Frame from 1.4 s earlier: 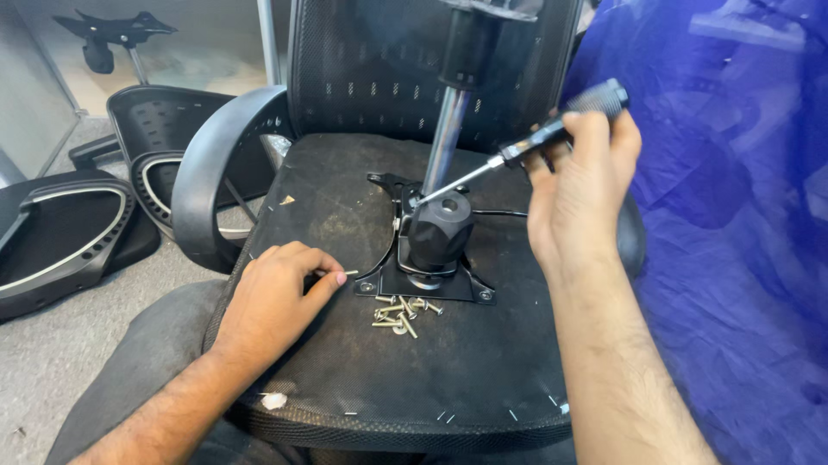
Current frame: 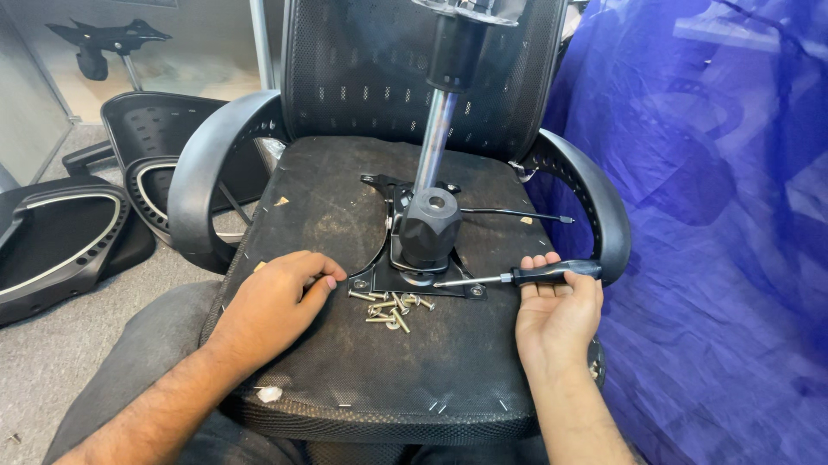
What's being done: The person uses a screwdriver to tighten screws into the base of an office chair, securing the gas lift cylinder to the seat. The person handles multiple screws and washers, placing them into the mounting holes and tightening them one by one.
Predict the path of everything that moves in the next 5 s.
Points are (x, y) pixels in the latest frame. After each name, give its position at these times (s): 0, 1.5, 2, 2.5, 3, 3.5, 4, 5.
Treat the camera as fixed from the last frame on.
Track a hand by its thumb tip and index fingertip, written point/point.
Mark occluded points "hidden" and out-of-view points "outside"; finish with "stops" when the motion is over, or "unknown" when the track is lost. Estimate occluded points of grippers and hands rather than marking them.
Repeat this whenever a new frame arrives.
black-handled screwdriver: (515, 276) (560, 298) (565, 310) (564, 316) (562, 204) (526, 149) (499, 134) (481, 129)
left hand: (331, 280)/(337, 279) (226, 218)/(213, 218) (228, 218)/(227, 218) (219, 214)/(184, 197) (339, 238)/(330, 212) (343, 249)/(349, 228) (347, 242)/(354, 223) (348, 244)/(354, 228)
right hand: (569, 268)/(572, 263) (597, 256)/(591, 261) (606, 270)/(607, 280) (604, 266)/(608, 276) (565, 173)/(618, 130) (528, 131)/(579, 89) (497, 123)/(530, 81) (482, 94)/(497, 74)

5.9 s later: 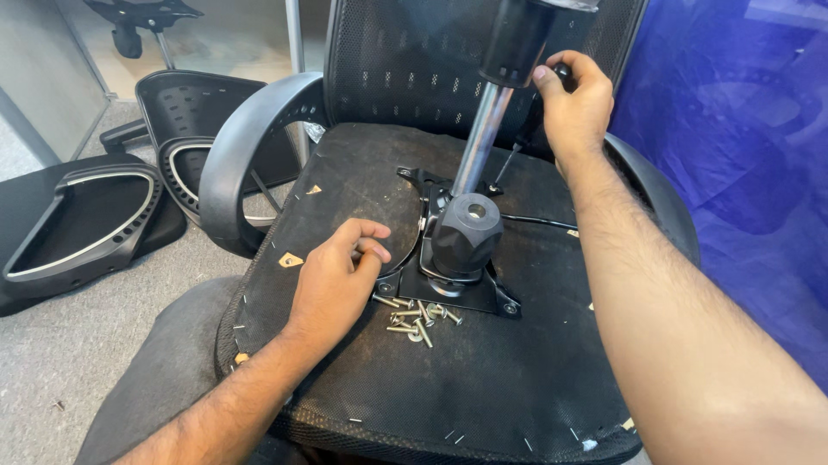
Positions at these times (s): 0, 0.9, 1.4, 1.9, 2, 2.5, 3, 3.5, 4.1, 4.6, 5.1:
left hand: (374, 251)/(381, 233) (385, 241)/(390, 233) stops
right hand: (541, 73)/(550, 67) (602, 67)/(591, 69) (592, 65)/(581, 74) unknown

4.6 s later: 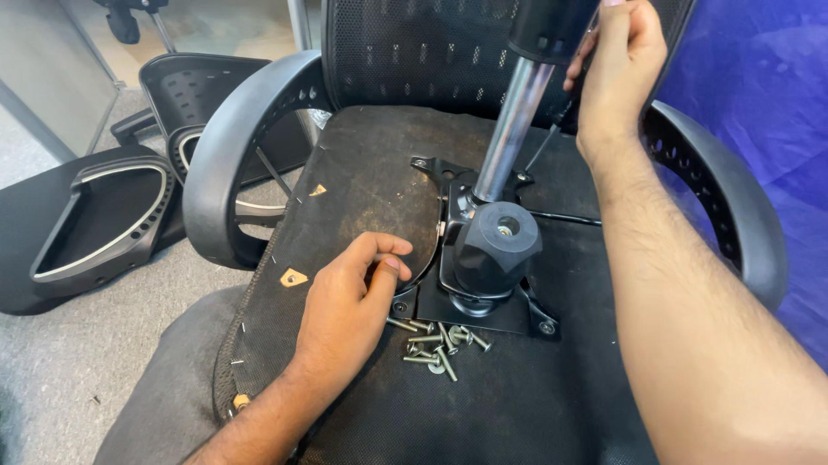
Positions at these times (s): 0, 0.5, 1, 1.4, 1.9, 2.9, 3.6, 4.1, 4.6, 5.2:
black-handled screwdriver: (567, 108) (550, 106) (548, 103) (550, 105) (553, 106) (552, 101) stops
right hand: (613, 2)/(600, 35) (562, 19)/(570, 15) (573, 21)/(574, 15) (577, 27)/(573, 12) (581, 20)/(585, 11) (592, 20)/(594, 9) (583, 24)/(589, 9) (578, 22)/(591, 3) (583, 12)/outside (581, 20)/(584, 5)

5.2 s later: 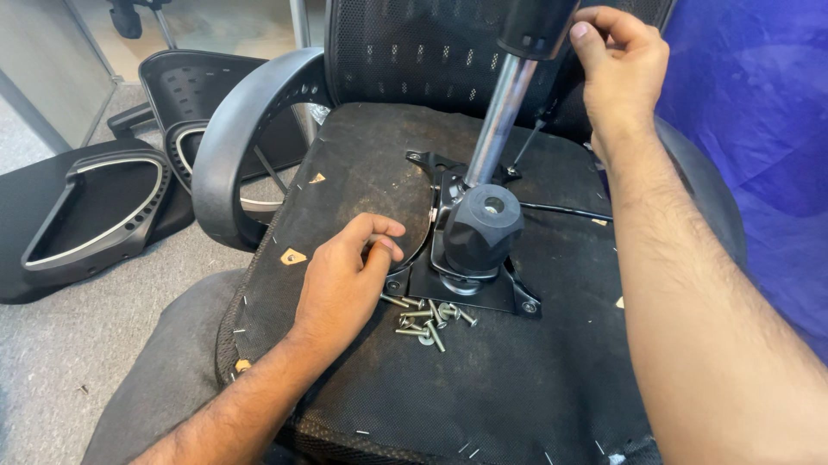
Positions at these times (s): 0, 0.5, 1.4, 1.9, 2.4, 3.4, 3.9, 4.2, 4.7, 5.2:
right hand: (577, 32)/(581, 19) (580, 30)/(583, 15) (580, 31)/(581, 10) (567, 37)/(577, 24) (579, 33)/(579, 15) (594, 32)/(609, 14) (596, 33)/(598, 12) (590, 35)/(599, 4) (592, 45)/(607, 7) (578, 54)/(605, 13)

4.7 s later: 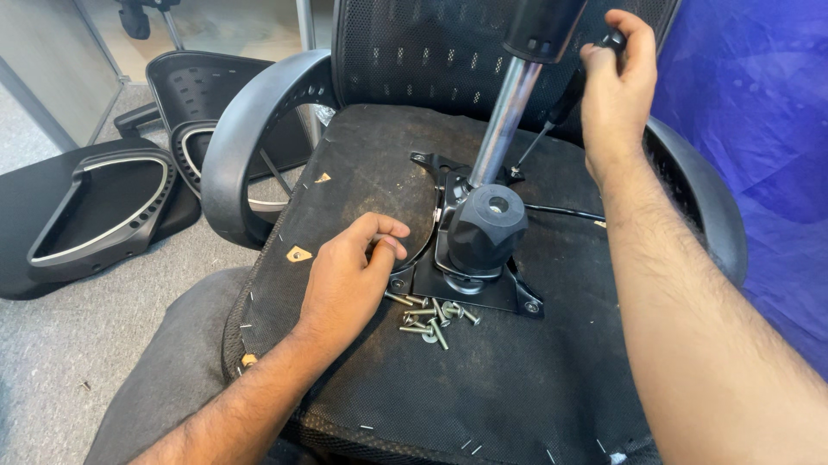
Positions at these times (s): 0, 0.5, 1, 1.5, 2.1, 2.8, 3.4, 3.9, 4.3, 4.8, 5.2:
black-handled screwdriver: (564, 103) (565, 103) (565, 103) (567, 103) (561, 101) (553, 102) (554, 100) (560, 101) (559, 102) (593, 75) (585, 55)
right hand: (594, 51)/(610, 14) (581, 60)/(607, 20) (581, 60)/(607, 22) (572, 67)/(633, 8) (582, 44)/(607, 14) (588, 33)/(586, 16) (577, 48)/(588, 16) (584, 47)/(595, 14) (585, 43)/(596, 10) (641, 12)/(648, 5) (554, 54)/(567, 60)

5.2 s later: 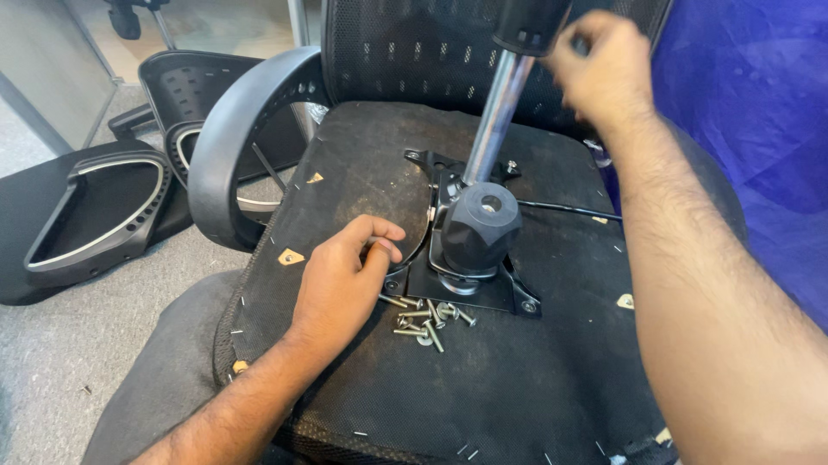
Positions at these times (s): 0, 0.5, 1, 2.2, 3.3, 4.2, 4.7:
black-handled screwdriver: (580, 49) (523, 149) (521, 145) (524, 150) (576, 74) (530, 296) (497, 319)
silver screw: (512, 165) hidden hidden hidden (542, 87) (491, 322) (467, 342)
left hand: (384, 243)/(396, 236) (384, 244)/(397, 237) (385, 243)/(398, 237) (387, 245)/(399, 238) (385, 246)/(397, 240) (379, 254)/(392, 241) (376, 294)/(384, 281)
right hand: (548, 48)/(561, 54) (501, 164)/(515, 157) (501, 163)/(515, 149) (510, 171)/(525, 163) (555, 83)/(564, 76) (505, 305)/(508, 295) (477, 328)/(479, 317)

